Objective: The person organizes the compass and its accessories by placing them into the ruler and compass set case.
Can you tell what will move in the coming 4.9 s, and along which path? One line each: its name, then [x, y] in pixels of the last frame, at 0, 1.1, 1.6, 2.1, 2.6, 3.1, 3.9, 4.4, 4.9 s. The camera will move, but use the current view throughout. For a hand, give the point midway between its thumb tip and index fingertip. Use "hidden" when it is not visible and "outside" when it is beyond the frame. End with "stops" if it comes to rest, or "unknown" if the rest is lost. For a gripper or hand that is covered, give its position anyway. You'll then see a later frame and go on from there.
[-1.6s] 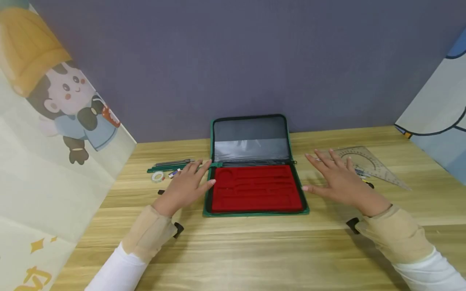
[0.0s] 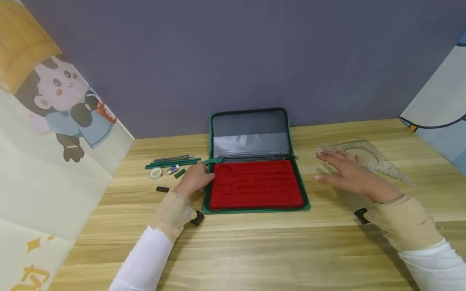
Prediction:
yellow utility knife: [351, 174] [351, 174] [351, 174] [338, 169] [340, 170] [340, 170] [338, 171] [335, 171] [332, 171]
right hand: [320, 167] [348, 160] [349, 170] [347, 169] [348, 170] [347, 170] [346, 170] [343, 170] [341, 170]

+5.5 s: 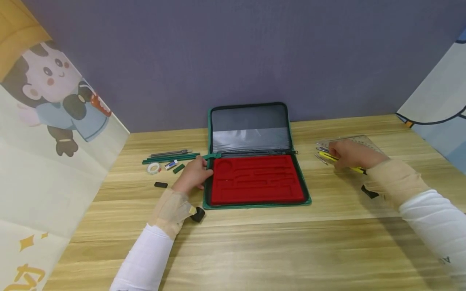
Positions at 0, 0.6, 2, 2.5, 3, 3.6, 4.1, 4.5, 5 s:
yellow utility knife: [342, 163] [334, 160] [299, 157] [285, 159] [272, 158] [263, 161] stops
right hand: [339, 162] [334, 159] [299, 159] [286, 160] [274, 159] [263, 160] stops

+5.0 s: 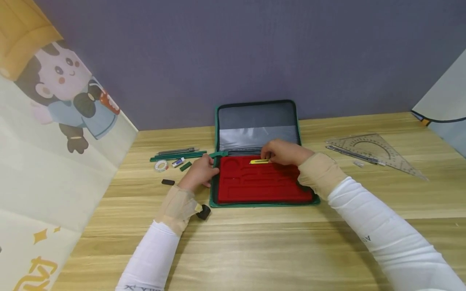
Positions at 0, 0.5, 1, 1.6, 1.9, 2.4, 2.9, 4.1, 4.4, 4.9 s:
small clear plastic accessory box: [358, 164] [358, 164] [358, 164] hidden hidden hidden hidden [360, 163] [359, 164] [349, 161]
right hand: [270, 160] [270, 161] [276, 158] [298, 156] [313, 156] [337, 159] [349, 162] [359, 165] [358, 165] [351, 164]

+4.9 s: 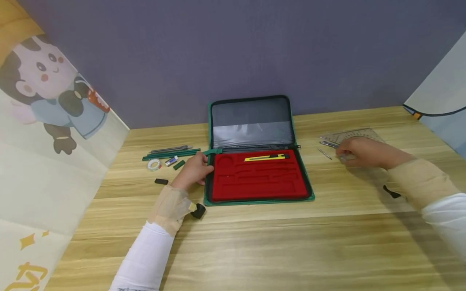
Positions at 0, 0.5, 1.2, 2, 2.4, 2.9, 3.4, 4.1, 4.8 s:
small clear plastic accessory box: [343, 157] [326, 153] [302, 152] [275, 154] [264, 154] [250, 156] [242, 158] stops
right hand: [345, 160] [330, 156] [303, 153] [277, 156] [265, 155] [251, 158] [244, 160] [240, 160] [239, 161]

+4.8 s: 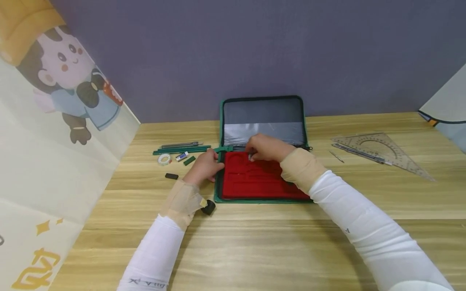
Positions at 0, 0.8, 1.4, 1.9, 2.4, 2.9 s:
right hand: [251, 160] [251, 160] [259, 158] [274, 153] [306, 138] [336, 139]

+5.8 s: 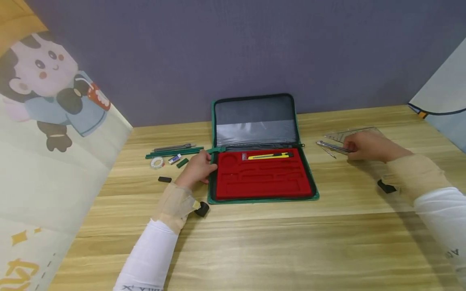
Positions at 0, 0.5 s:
silver metal compass: [345, 151] [331, 151]
right hand: [352, 156] [338, 157]

